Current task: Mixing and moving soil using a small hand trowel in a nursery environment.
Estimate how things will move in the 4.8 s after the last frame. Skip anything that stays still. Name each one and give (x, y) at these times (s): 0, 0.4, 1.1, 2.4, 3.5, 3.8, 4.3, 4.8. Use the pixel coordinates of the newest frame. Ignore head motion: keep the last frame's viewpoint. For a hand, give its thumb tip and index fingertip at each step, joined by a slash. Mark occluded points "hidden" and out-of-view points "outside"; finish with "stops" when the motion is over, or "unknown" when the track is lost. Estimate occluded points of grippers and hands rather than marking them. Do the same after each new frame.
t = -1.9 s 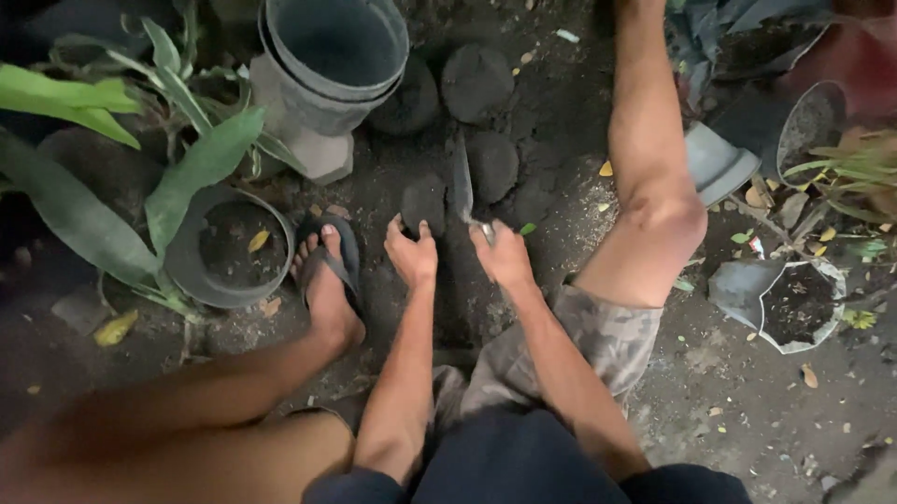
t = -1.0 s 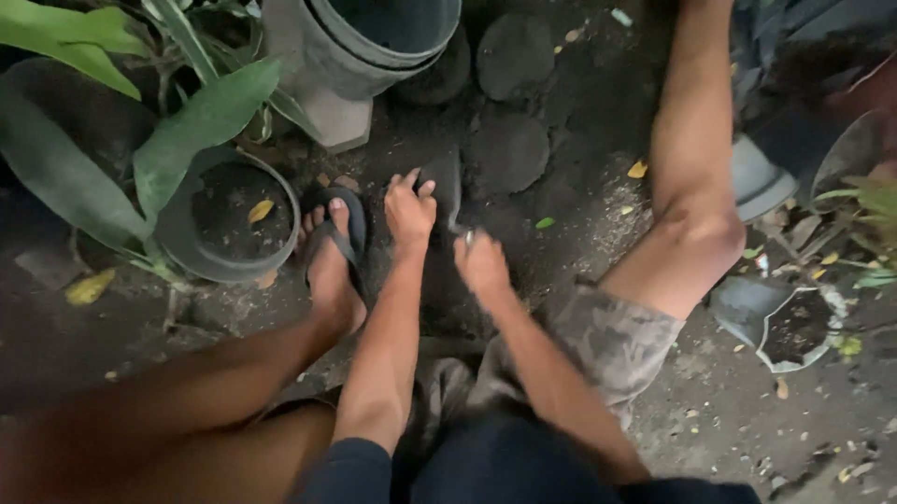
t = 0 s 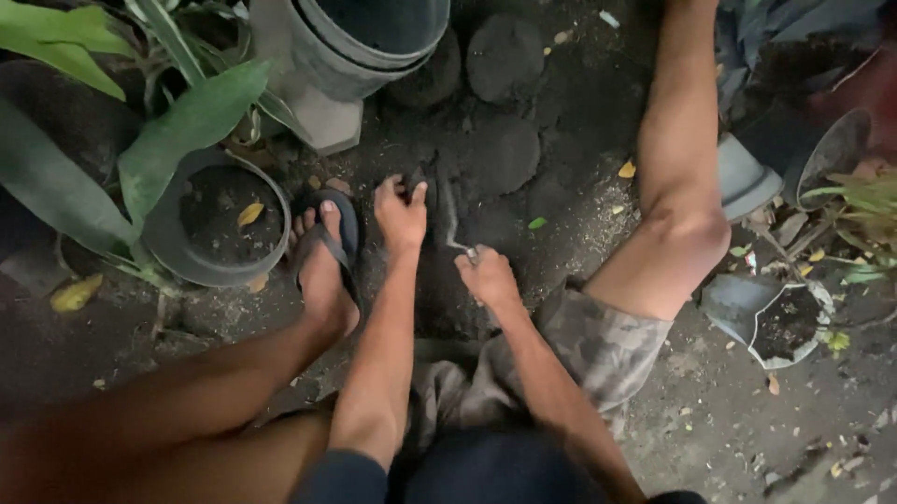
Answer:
metal hand trowel: (450, 224) (468, 200) (462, 204) (474, 219) (492, 172) (497, 172) (510, 165) (509, 178)
left hand: (424, 186)/(402, 181) (419, 191)/(402, 175) (425, 187)/(411, 182) (423, 225)/(398, 205) (479, 204)/(460, 175) (429, 151)/(415, 135) (420, 154)/(403, 157) (472, 156)/(449, 149)
right hand: (464, 259)/(474, 260) (484, 234)/(492, 242) (476, 243)/(483, 252) (500, 260)/(505, 263) (483, 218)/(484, 226) (484, 216)/(485, 219) (488, 209)/(486, 215) (488, 224)/(486, 229)

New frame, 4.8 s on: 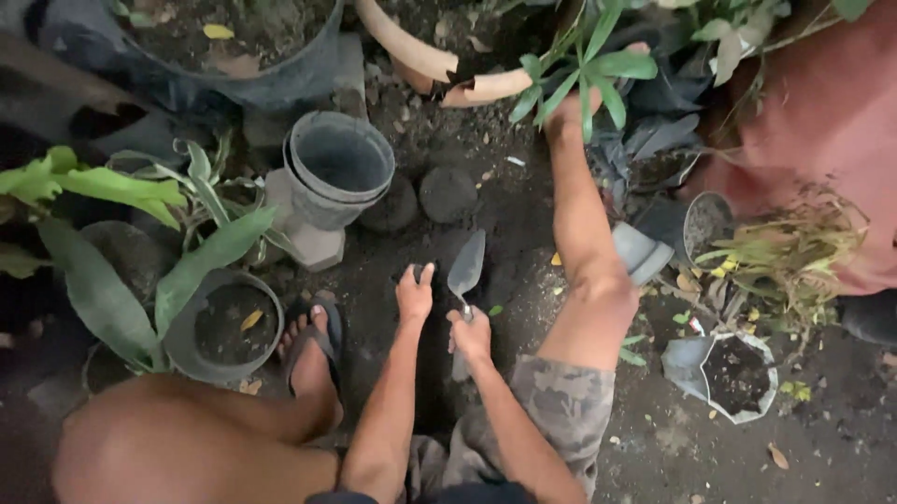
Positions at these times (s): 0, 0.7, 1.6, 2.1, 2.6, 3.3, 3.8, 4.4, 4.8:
metal hand trowel: (464, 276) (484, 278) (410, 323) (417, 320) (437, 312) (426, 337) (437, 315) (422, 331) (420, 312)
dark soil chunk: hidden hidden (388, 321) (390, 309) (396, 303) (370, 278) (351, 292) (358, 295) (389, 318)
left hand: (433, 265)/(416, 265) (420, 275)/(422, 267) (400, 319)/(394, 313) (403, 306)/(401, 304) (394, 307)/(391, 303) (387, 272)/(362, 272) (364, 286)/(338, 282) (372, 286)/(343, 284) (405, 323)/(383, 303)
right hand: (454, 316)/(453, 321) (465, 309)/(464, 319) (421, 355)/(436, 353) (438, 346)/(449, 350) (447, 345)/(462, 340) (446, 365)/(460, 360) (464, 325)/(476, 320) (455, 339)/(467, 348) (446, 332)/(456, 340)

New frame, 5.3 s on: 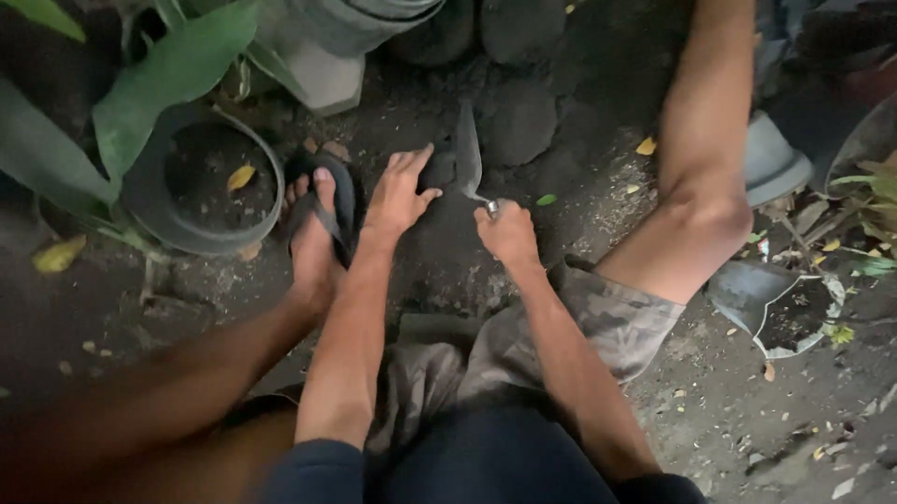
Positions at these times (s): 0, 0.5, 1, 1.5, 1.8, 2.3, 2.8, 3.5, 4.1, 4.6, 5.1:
metal hand trowel: (469, 171) (458, 203) (453, 205) (460, 194) (453, 203) (451, 205) (466, 197) (438, 206) (437, 199) (437, 212) (470, 198)
dark soil chunk: (432, 174) (418, 207) (416, 196) (409, 192) (412, 200) (418, 201) (406, 206) (404, 208) (401, 208) (398, 213) hidden
left hand: (438, 192)/(432, 145) (429, 224)/(418, 191) (426, 208)/(423, 176) (414, 208)/(411, 171) (420, 213)/(417, 183) (430, 209)/(422, 182) (417, 214)/(406, 184) (419, 212)/(410, 188) (412, 208)/(407, 190) (406, 205)/(413, 194) (412, 202)/(397, 210)
right hand: (487, 215)/(494, 219) (482, 238)/(494, 231) (470, 242)/(478, 245) (479, 233)/(491, 238) (477, 241)/(488, 236) (475, 239)/(482, 248) (485, 238)/(495, 241) (468, 238)/(477, 247) (469, 232)/(476, 240) (474, 234)/(478, 244) (484, 245)/(489, 257)

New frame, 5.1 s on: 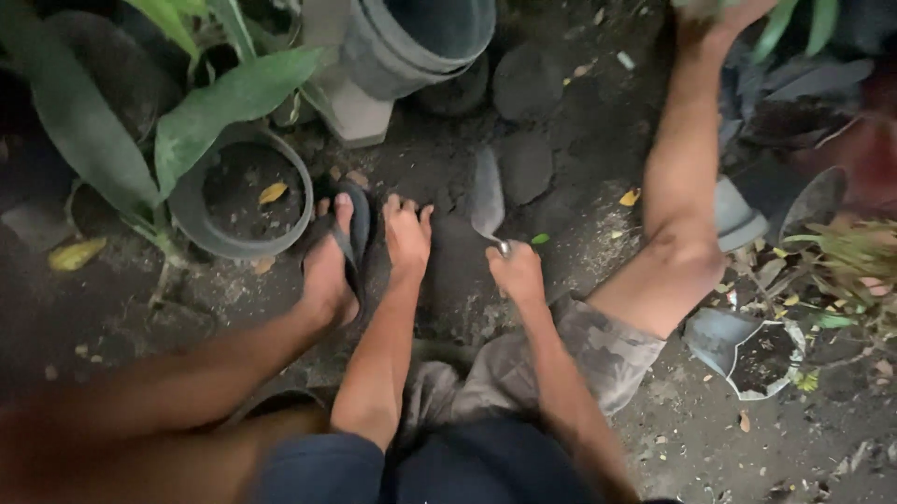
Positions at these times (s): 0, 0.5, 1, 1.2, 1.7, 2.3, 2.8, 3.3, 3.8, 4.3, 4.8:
metal hand trowel: (486, 210) (523, 212) (493, 217) (477, 235) (510, 213) (490, 215) (469, 186) (438, 240) (455, 247) (458, 249) (516, 204)
round molded soil block: (521, 167) (521, 167) (521, 167) (521, 167) (521, 167) (521, 167) (521, 167) (521, 167) (521, 167) (495, 175) (520, 120)
left hand: (432, 208)/(417, 214) (416, 209)/(408, 199) (428, 208)/(421, 223) (450, 216)/(437, 180) (448, 173)/(436, 168) (428, 175)/(421, 149) (465, 233)/(428, 200) (436, 120)/(428, 116) (541, 172)/(546, 128) (476, 172)/(500, 173) (503, 138)/(494, 112)
right hand: (494, 254)/(498, 267) (504, 256)/(500, 267) (490, 258)/(499, 259) (490, 272)/(499, 264) (504, 252)/(512, 254) (492, 254)/(499, 252) (470, 221)/(473, 223) (470, 262)/(477, 253) (476, 262)/(477, 260) (489, 271)/(498, 269) (551, 221)/(560, 230)

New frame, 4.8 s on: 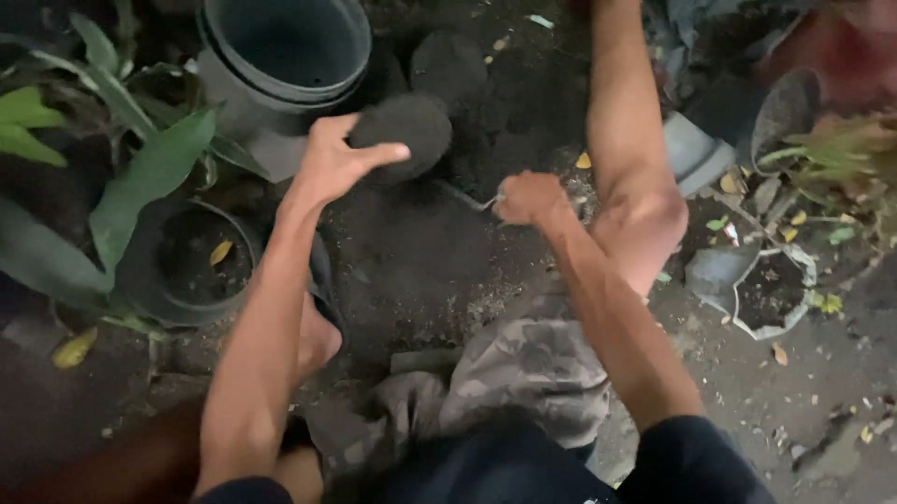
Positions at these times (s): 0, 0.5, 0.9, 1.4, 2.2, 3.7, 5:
metal hand trowel: (467, 199) (497, 167) (509, 174) (520, 184) (504, 175) (495, 183) (445, 221)
round molded soil block: (402, 137) (434, 65) (411, 65) (431, 76) stops
small dark soil clump: hidden hidden hidden hidden (410, 198) (397, 238) (396, 243)
left hand: (403, 154)/(390, 130) (429, 59)/(417, 75) (417, 80)/(380, 94) (482, 141)/(479, 113) (437, 199)/(405, 187) (411, 238)/(405, 229) (404, 235)/(403, 233)
right hand: (505, 205)/(519, 210) (476, 208)/(472, 218) (485, 206)/(480, 215) (490, 224)/(511, 219) (473, 233)/(493, 216) (461, 225)/(480, 226) (443, 275)/(467, 253)

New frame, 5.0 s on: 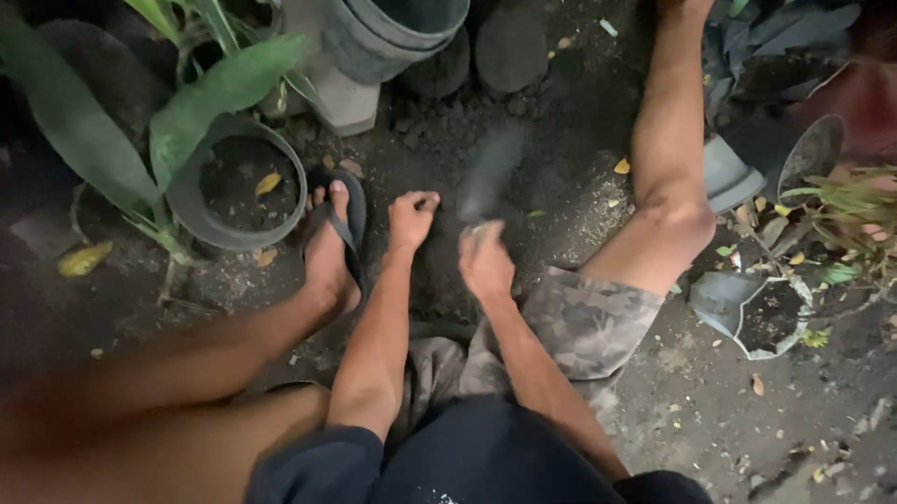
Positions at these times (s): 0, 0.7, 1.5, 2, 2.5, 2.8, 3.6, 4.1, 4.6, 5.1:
metal hand trowel: (484, 189) (484, 178) (542, 170) (492, 190) (474, 205) (508, 168) (573, 164) (570, 168) (550, 164) (542, 172)
left hand: (436, 196)/(434, 194) (413, 196)/(418, 187) (482, 216)/(464, 199) (455, 218)/(463, 173) (442, 206)/(440, 164) (432, 204)/(425, 172) (477, 197)/(455, 169) (445, 144)/(436, 159) (451, 132)/(438, 131) (452, 143)/(444, 134)
right hand: (469, 241)/(495, 226) (463, 217)/(481, 219) (514, 213)/(515, 223) (488, 232)/(499, 237) (477, 247)/(493, 243) (494, 212)/(502, 223) (546, 211)/(545, 223) (541, 204)/(537, 217) (526, 201)/(521, 214) (520, 207)/(513, 217)

